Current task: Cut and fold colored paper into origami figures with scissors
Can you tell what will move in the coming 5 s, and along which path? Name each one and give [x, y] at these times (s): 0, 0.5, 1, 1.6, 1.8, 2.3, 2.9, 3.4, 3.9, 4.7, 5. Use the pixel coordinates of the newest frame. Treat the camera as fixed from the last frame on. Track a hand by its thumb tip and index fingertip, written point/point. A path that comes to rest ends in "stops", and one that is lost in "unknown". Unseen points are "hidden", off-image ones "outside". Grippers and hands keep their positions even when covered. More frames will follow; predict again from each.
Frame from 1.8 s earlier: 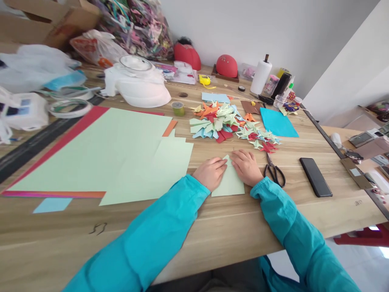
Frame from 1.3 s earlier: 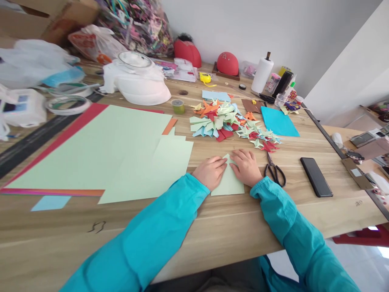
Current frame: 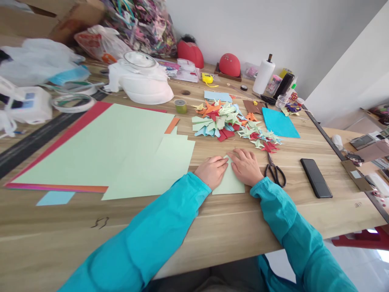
left hand: [226, 169]/[229, 166] [226, 169]/[230, 166] [225, 169]/[229, 166] [225, 169]/[228, 166] [225, 169]/[228, 166] [224, 168]/[227, 166] [223, 168]/[227, 166] [222, 157]/[221, 156] [219, 157]/[219, 158] [222, 161]/[228, 160] [222, 163]/[227, 161]

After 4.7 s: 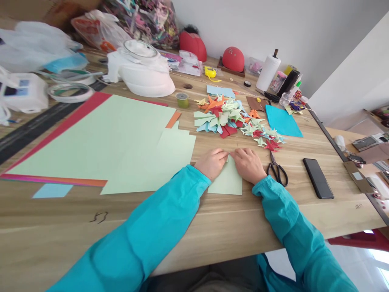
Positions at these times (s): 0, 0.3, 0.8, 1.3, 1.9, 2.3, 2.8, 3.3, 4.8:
left hand: [224, 158]/[230, 158] [224, 160]/[229, 158] [225, 164]/[230, 160] [224, 164]/[230, 161] [225, 163]/[230, 161] [224, 164]/[229, 161] [226, 163]/[230, 160] [226, 163]/[231, 160] [223, 166]/[220, 166]

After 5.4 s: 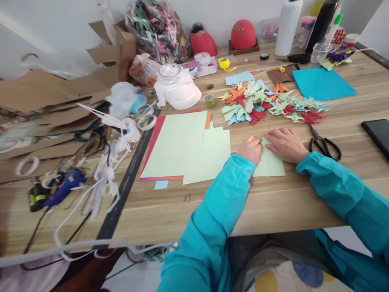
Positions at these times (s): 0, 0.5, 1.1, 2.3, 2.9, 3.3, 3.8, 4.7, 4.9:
left hand: [258, 147]/[261, 145] [259, 148]/[262, 146] [259, 146]/[263, 143] [259, 147]/[263, 140] [261, 147]/[264, 141] [260, 146]/[264, 141] [259, 147]/[263, 140] [267, 145]/[264, 144] [267, 145]/[264, 144]
right hand: [266, 146]/[263, 137] [268, 145]/[266, 138] [273, 137]/[272, 139] [269, 146]/[264, 143] [268, 145]/[264, 141] [267, 145]/[264, 141] [275, 143]/[275, 145] [267, 149]/[269, 150] [267, 149]/[269, 150]

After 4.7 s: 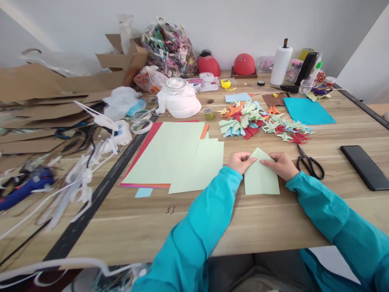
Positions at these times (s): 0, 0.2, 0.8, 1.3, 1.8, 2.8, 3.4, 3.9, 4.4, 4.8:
small light green paper sheet: [261, 173] [260, 173] [262, 175] [262, 177] [261, 177] [262, 184] [262, 192] [266, 184] [266, 185] [263, 191]
left hand: [259, 158]/[257, 158] [260, 159]/[257, 158] [259, 157]/[256, 156] [262, 164]/[258, 161] [262, 164]/[258, 161] [260, 156]/[256, 162] [263, 165]/[259, 172] [257, 167]/[258, 169] [254, 166]/[252, 173] [264, 167]/[258, 173]
right hand: [259, 163]/[261, 164] [260, 162]/[261, 164] [259, 164]/[262, 166] [260, 162]/[264, 167] [259, 161]/[264, 167] [256, 167]/[265, 172] [259, 164]/[266, 169] [266, 155]/[271, 161] [266, 157]/[272, 162] [259, 164]/[264, 168]

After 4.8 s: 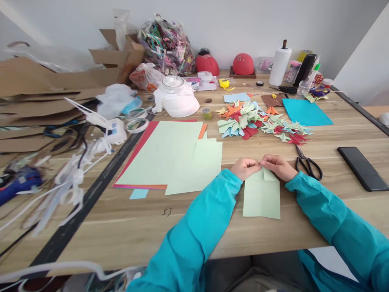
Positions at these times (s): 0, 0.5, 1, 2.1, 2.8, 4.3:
small light green paper sheet: [262, 192] [267, 185] [265, 191] [262, 176] [257, 176] [255, 177]
left hand: [263, 168]/[257, 174] [254, 169]/[254, 173] [265, 169]/[259, 171] [251, 164]/[256, 162] [253, 163]/[255, 161] [250, 160]/[254, 157]
right hand: [259, 165]/[263, 169] [267, 156]/[271, 160] [261, 163]/[267, 166] [264, 162]/[268, 164] [259, 168]/[258, 167] [257, 174]/[254, 166]

